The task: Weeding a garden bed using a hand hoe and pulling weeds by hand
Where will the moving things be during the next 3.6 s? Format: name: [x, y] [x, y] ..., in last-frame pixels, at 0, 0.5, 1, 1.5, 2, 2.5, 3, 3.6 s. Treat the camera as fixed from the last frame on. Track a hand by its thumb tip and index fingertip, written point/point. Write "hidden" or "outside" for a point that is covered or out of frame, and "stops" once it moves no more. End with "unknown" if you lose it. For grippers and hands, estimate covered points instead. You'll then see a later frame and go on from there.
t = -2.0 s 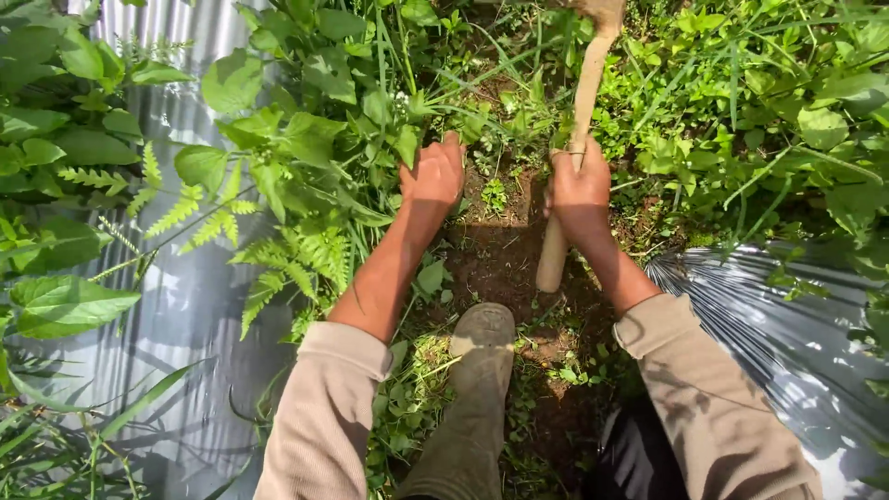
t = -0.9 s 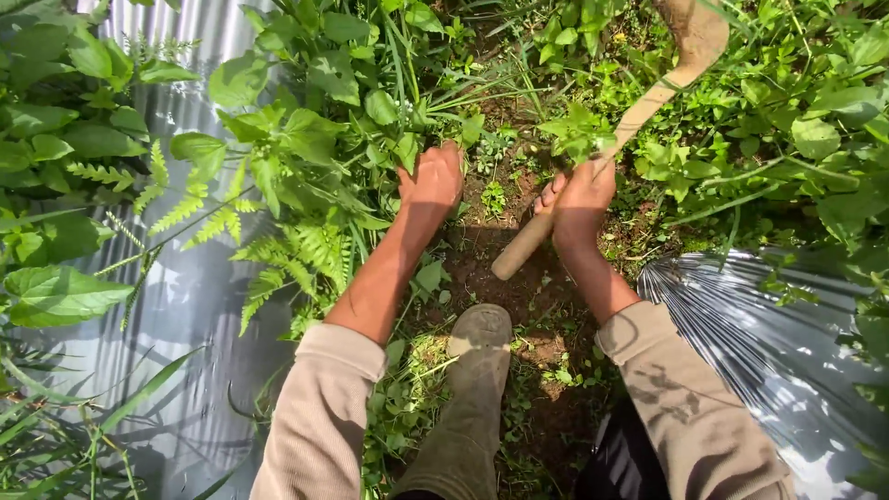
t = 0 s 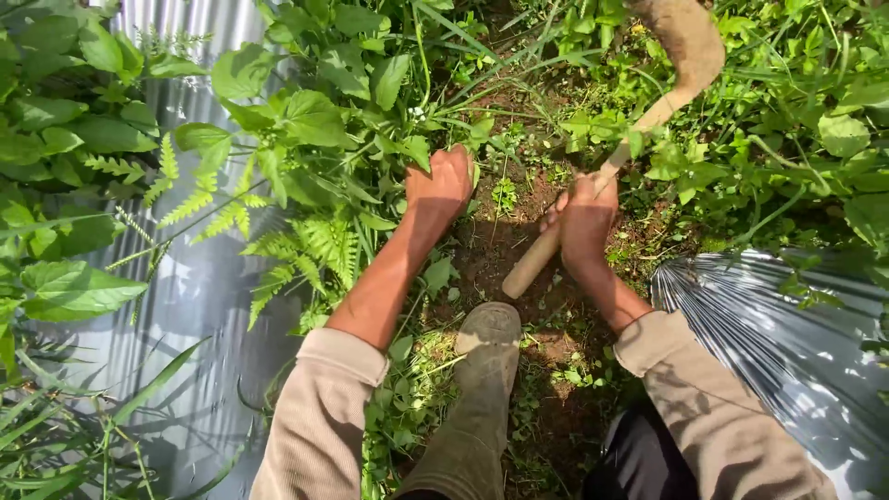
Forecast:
curved hand hoe with wooden handle: [632, 142] [576, 175] [555, 189] [549, 192] [568, 180] [585, 151] [567, 189] [596, 195]
left hand: [455, 167]/[450, 164] [448, 178]/[446, 166] [453, 205]/[441, 168] [446, 192]/[436, 195] [445, 190]/[442, 200] [453, 213]/[444, 213] [441, 249]/[432, 259] [566, 237]/[566, 172]
right hand: [577, 177]/[574, 172] [545, 215]/[538, 223] [544, 222]/[547, 218] [537, 223]/[532, 232] [568, 204]/[552, 229] [551, 194]/[547, 200] [561, 228]/[554, 231] [580, 229]/[575, 228]

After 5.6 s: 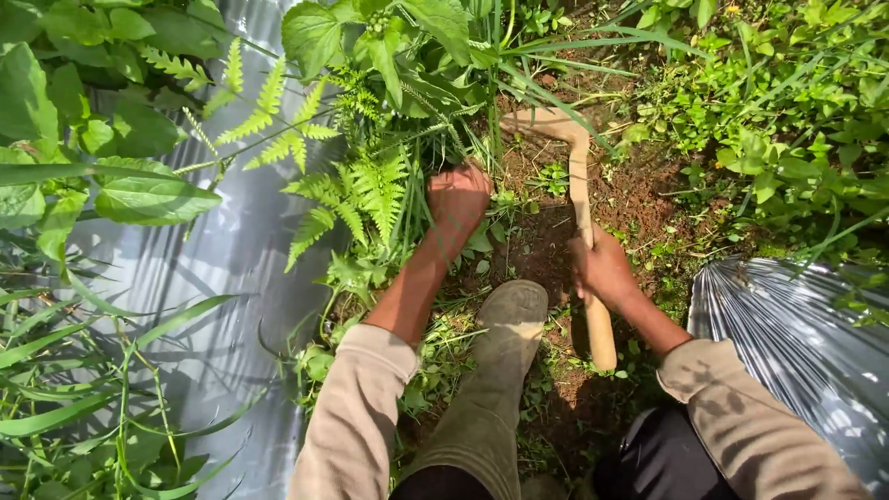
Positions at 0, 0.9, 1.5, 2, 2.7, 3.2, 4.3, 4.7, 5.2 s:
curved hand hoe with wooden handle: [582, 211] [538, 245] [639, 199] [633, 192] [636, 188] [634, 122] [545, 178] [574, 132] [540, 125]
bunch of leafy weeds, ferns and grass: [368, 118] [368, 118] [368, 118] [361, 66] [310, 80] [371, 215] [350, 145] [352, 209] [345, 221]
left hand: [481, 187]/[478, 198] [482, 224]/[462, 210] [515, 264]/[500, 235] [442, 60]/[428, 73] [421, 92]/[420, 46] [473, 176]/[448, 121] [459, 89]/[429, 44] [437, 122]/[418, 89] [421, 126]/[412, 95]
right hand: [584, 234]/[579, 236] [551, 268]/[551, 274] [630, 229]/[627, 232] [622, 225]/[618, 231] [624, 222]/[620, 230] [603, 180]/[604, 178] [533, 207]/[535, 228] [564, 167]/[559, 175] [533, 169]/[531, 167]

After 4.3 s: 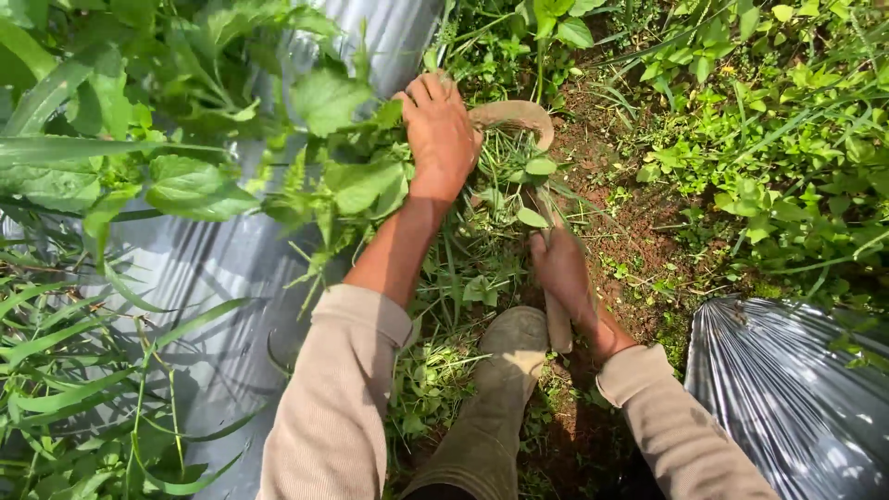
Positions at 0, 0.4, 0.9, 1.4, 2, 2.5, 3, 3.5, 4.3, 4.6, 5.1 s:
curved hand hoe with wooden handle: [549, 208] [577, 167] [546, 158] [539, 156] [538, 159] [532, 153] [529, 158] [648, 111] [550, 134] [550, 142] [536, 182]
bunch of leafy weeds, ferns and grass: [368, 167] [366, 227] [360, 237] [360, 238] [357, 237] [356, 238] [358, 238] [358, 237] [359, 238] [359, 234] [357, 245]
left hand: [472, 122]/[446, 80] [449, 151]/[434, 119] [434, 153]/[428, 125] [432, 154]/[429, 129] [427, 153]/[427, 125] [424, 163]/[424, 134] [425, 168]/[427, 139] [426, 169]/[430, 140] [422, 153]/[420, 123] [438, 154]/[428, 130] [442, 145]/[430, 139]
right hand: [536, 234]/[537, 255] [566, 198]/[562, 206] [538, 198]/[536, 197] [537, 191]/[534, 187] [541, 190]/[533, 195] [539, 215]/[533, 214] [528, 220]/[530, 204] [555, 163]/[581, 141] [540, 194]/[531, 198] [528, 197]/[522, 200] [533, 212]/[529, 222]

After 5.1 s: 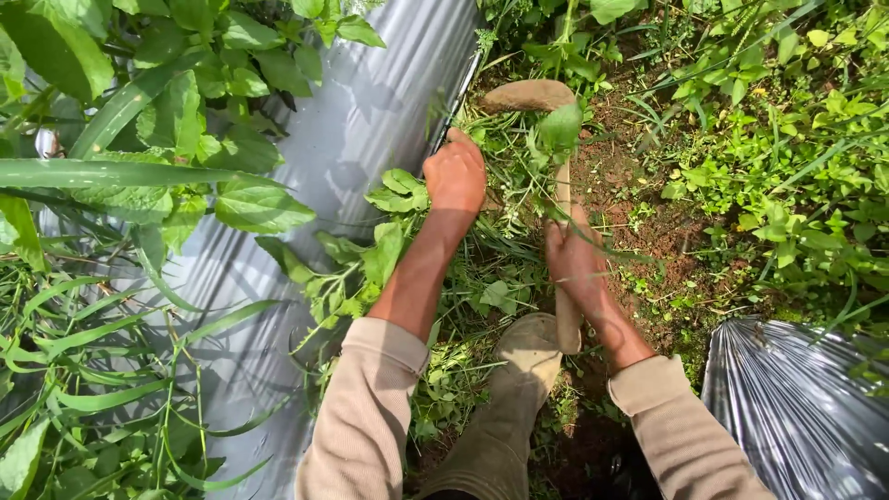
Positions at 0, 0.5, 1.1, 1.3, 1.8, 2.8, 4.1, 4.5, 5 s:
curved hand hoe with wooden handle: [563, 192] [581, 185] [658, 157] [548, 206] [551, 205] [658, 202] [651, 169] [625, 156] [569, 181]
bunch of leafy weeds, ferns and grass: [382, 247] [385, 255] [389, 263] [390, 263] [397, 265] [405, 298] [409, 266] stops
left hand: [471, 151]/[458, 145] [458, 145]/[458, 157] [471, 159]/[455, 154] [471, 160]/[459, 160] [470, 175]/[461, 173] [510, 269]/[494, 243] [494, 141]/[489, 141] [480, 138]/[490, 156] [483, 174]/[490, 196]
right hand: [559, 222]/[553, 232] [562, 215]/[558, 210] [579, 191]/[574, 190] [524, 240]/[523, 249] [541, 228]/[537, 231] [633, 239]/[635, 232] [618, 222]/[629, 205] [614, 201]/[626, 182] [556, 216]/[553, 217]

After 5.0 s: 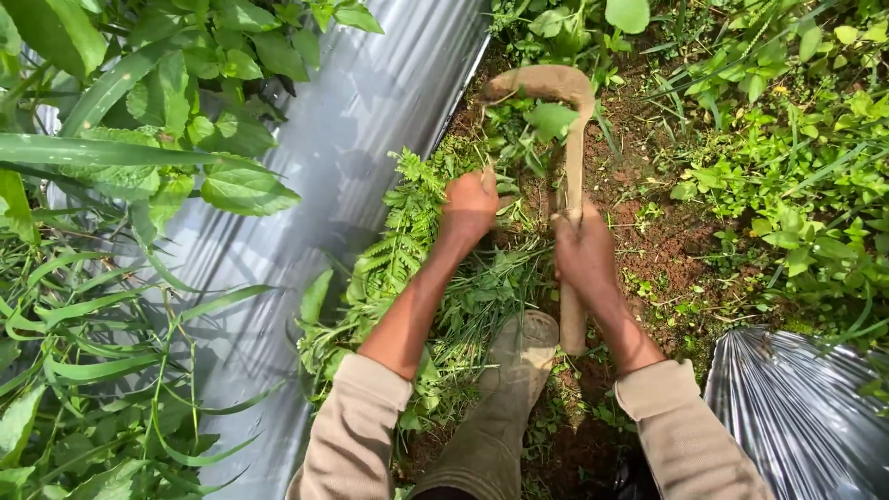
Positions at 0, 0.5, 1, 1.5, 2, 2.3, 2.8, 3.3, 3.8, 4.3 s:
curved hand hoe with wooden handle: [574, 181] [563, 203] [589, 197] [579, 201] stops
bunch of leafy weeds, ferns and grass: [403, 257] [403, 257] [407, 283] [414, 286] [413, 312] [409, 311] [434, 309] [434, 309] [416, 311] [430, 312]
left hand: [488, 170]/[495, 193] [489, 221]/[450, 179] [472, 209]/[466, 163] [472, 202]/[458, 212] [509, 289]/[494, 290] [520, 294]/[510, 228] [420, 195]/[458, 154] [468, 200]/[469, 201] [492, 272]/[483, 233] [428, 202]/[457, 181]
right hand: [558, 215]/[556, 217] [556, 235]/[559, 228] [574, 233]/[573, 228] [564, 235]/[566, 235] stops

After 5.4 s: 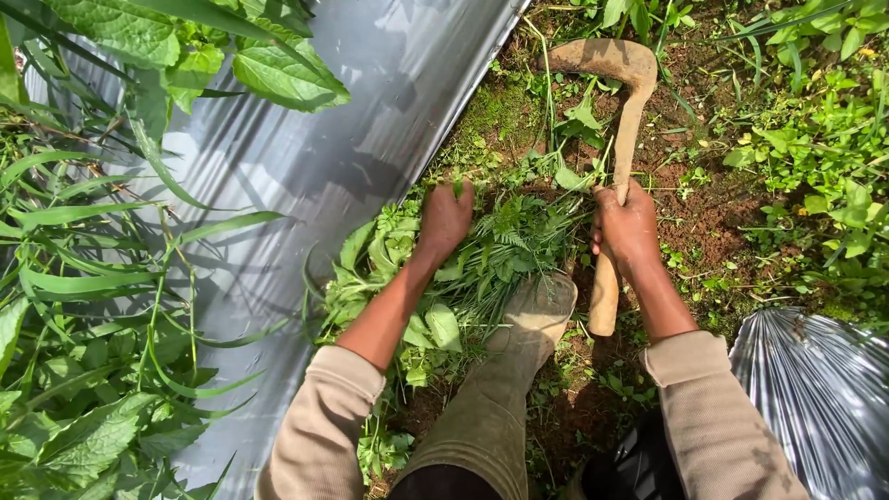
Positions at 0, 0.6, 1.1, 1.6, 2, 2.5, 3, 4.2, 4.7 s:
curved hand hoe with wooden handle: [622, 157] [630, 158] [641, 148] [696, 125] [626, 193] [612, 209] [724, 211] [615, 204] [722, 44]
bunch of leafy weeds, ferns and grass: [438, 264] [455, 261] [410, 314] [411, 322] [393, 316] stops
left hand: [471, 194]/[471, 222] [577, 242]/[564, 157] [473, 278]/[459, 245] [500, 256]/[493, 199] [506, 281]/[524, 221] [495, 281]/[490, 239] [502, 289]/[489, 251] [450, 75]/[455, 8] outside
right hand: [600, 189]/[603, 195] [607, 189]/[609, 193] [623, 182]/[629, 175] [661, 167]/[659, 164] [610, 219]/[605, 223] [605, 240]/[601, 245] [690, 251]/[688, 249] [649, 263]/[654, 251] [756, 74]/[790, 123]

